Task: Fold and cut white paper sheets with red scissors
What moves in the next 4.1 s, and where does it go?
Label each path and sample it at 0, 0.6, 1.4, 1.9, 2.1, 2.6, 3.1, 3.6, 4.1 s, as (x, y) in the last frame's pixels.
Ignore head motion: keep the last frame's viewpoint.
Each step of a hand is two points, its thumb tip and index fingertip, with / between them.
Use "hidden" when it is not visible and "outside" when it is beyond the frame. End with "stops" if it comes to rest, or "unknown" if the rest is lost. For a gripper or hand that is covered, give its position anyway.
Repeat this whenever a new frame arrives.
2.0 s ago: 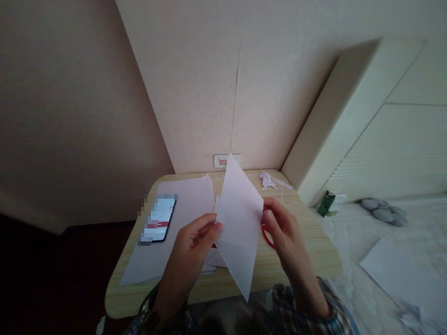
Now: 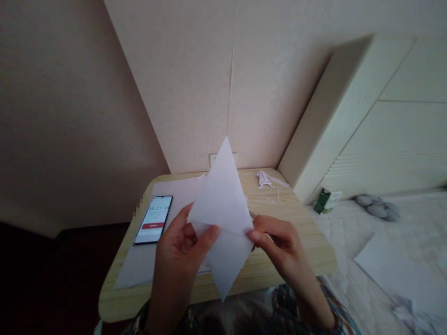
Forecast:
folded white paper: (223, 216) (225, 219) (220, 214) (225, 215) (227, 216) (227, 216) (228, 216) (229, 217) (237, 220)
left hand: (217, 221)/(209, 202) (230, 224)/(224, 215) (228, 223)/(219, 213) (234, 229)/(226, 217) (233, 228)/(225, 216) (235, 231)/(226, 217) (237, 229)/(228, 219) (239, 229)/(230, 222) (243, 234)/(238, 226)
right hand: (246, 226)/(256, 255) (239, 230)/(254, 247) (231, 234)/(243, 249) (243, 243)/(248, 249) (239, 243)/(246, 249) (241, 238)/(248, 250) (248, 235)/(255, 250) (243, 237)/(253, 248) (255, 233)/(257, 236)

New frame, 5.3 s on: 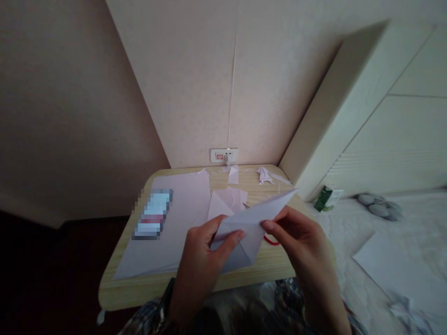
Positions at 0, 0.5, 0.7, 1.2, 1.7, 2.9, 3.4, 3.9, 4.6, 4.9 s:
folded white paper: (246, 231) (247, 234) (245, 237) (245, 241) (244, 241) (259, 241) (236, 230) (233, 243) (238, 248) (241, 254)
left hand: (243, 228)/(242, 234) (234, 223)/(237, 233) (231, 221)/(233, 227) (225, 221)/(232, 234) (225, 220)/(234, 229) (249, 244)/(243, 225) (235, 229)/(232, 226) (237, 229)/(233, 234) (243, 236)/(240, 242) (244, 241)/(238, 250)
right hand: (261, 221)/(269, 232) (266, 219)/(273, 229) (261, 220)/(269, 232) (274, 214)/(276, 231) (255, 226)/(255, 222) (250, 227)/(252, 220) (254, 220)/(256, 228) (247, 226)/(247, 235) (248, 220)/(249, 232) (246, 218)/(251, 227)

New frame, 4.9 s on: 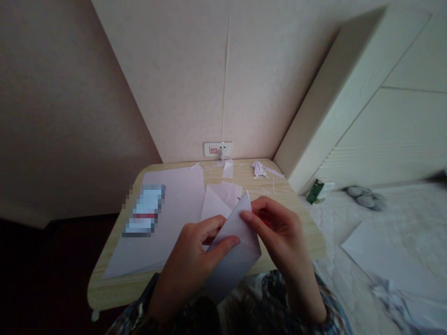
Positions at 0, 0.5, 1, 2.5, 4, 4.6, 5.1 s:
folded white paper: (236, 249) (237, 250) (220, 245) (201, 254) (196, 250) (198, 254) (198, 255)
red-handled scissors: (265, 222) (265, 222) (256, 214) (265, 232) (231, 241) stops
left hand: (239, 236)/(233, 245) (236, 237)/(234, 242) (223, 219)/(207, 192) (193, 220)/(194, 203) (193, 212)/(194, 195) stops
right hand: (241, 212)/(246, 222) (256, 202)/(245, 212) (258, 217)/(257, 214) (263, 254)/(255, 231) (215, 248)/(230, 248) (213, 255)/(232, 251) (212, 253)/(231, 252)

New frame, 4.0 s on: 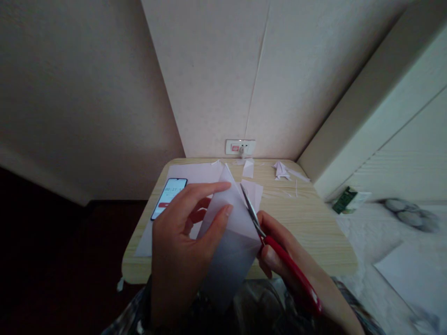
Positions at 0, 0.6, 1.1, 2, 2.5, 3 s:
folded white paper: (232, 242) (235, 247) (234, 247) (235, 250) stops
right hand: (255, 243)/(261, 246) (255, 250)/(263, 249) (253, 247)/(261, 250) (261, 247)/(258, 250) (262, 251)/(252, 248) (264, 250)/(259, 250)

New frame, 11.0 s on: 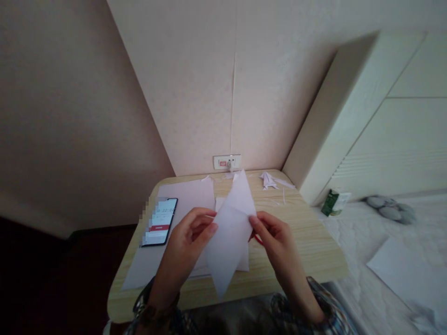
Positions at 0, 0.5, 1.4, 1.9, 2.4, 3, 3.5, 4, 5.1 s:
folded white paper: (230, 233) (235, 234) (230, 250) (226, 251) (228, 236) (237, 231) (240, 235) (226, 235) (238, 233)
left hand: (218, 221)/(216, 217) (220, 231)/(228, 244) (224, 238)/(215, 225) (215, 221)/(218, 217) (219, 220)/(212, 220) (228, 226)/(220, 222) (236, 231)/(225, 223) (227, 222)/(222, 220) (233, 230)/(229, 243)
right hand: (248, 217)/(247, 233) (252, 217)/(250, 228) (246, 223)/(247, 212) (241, 227)/(253, 219) (248, 219)/(253, 232) (247, 216)/(252, 205) (247, 216)/(249, 211) (231, 234)/(235, 196) (246, 231)/(242, 216)

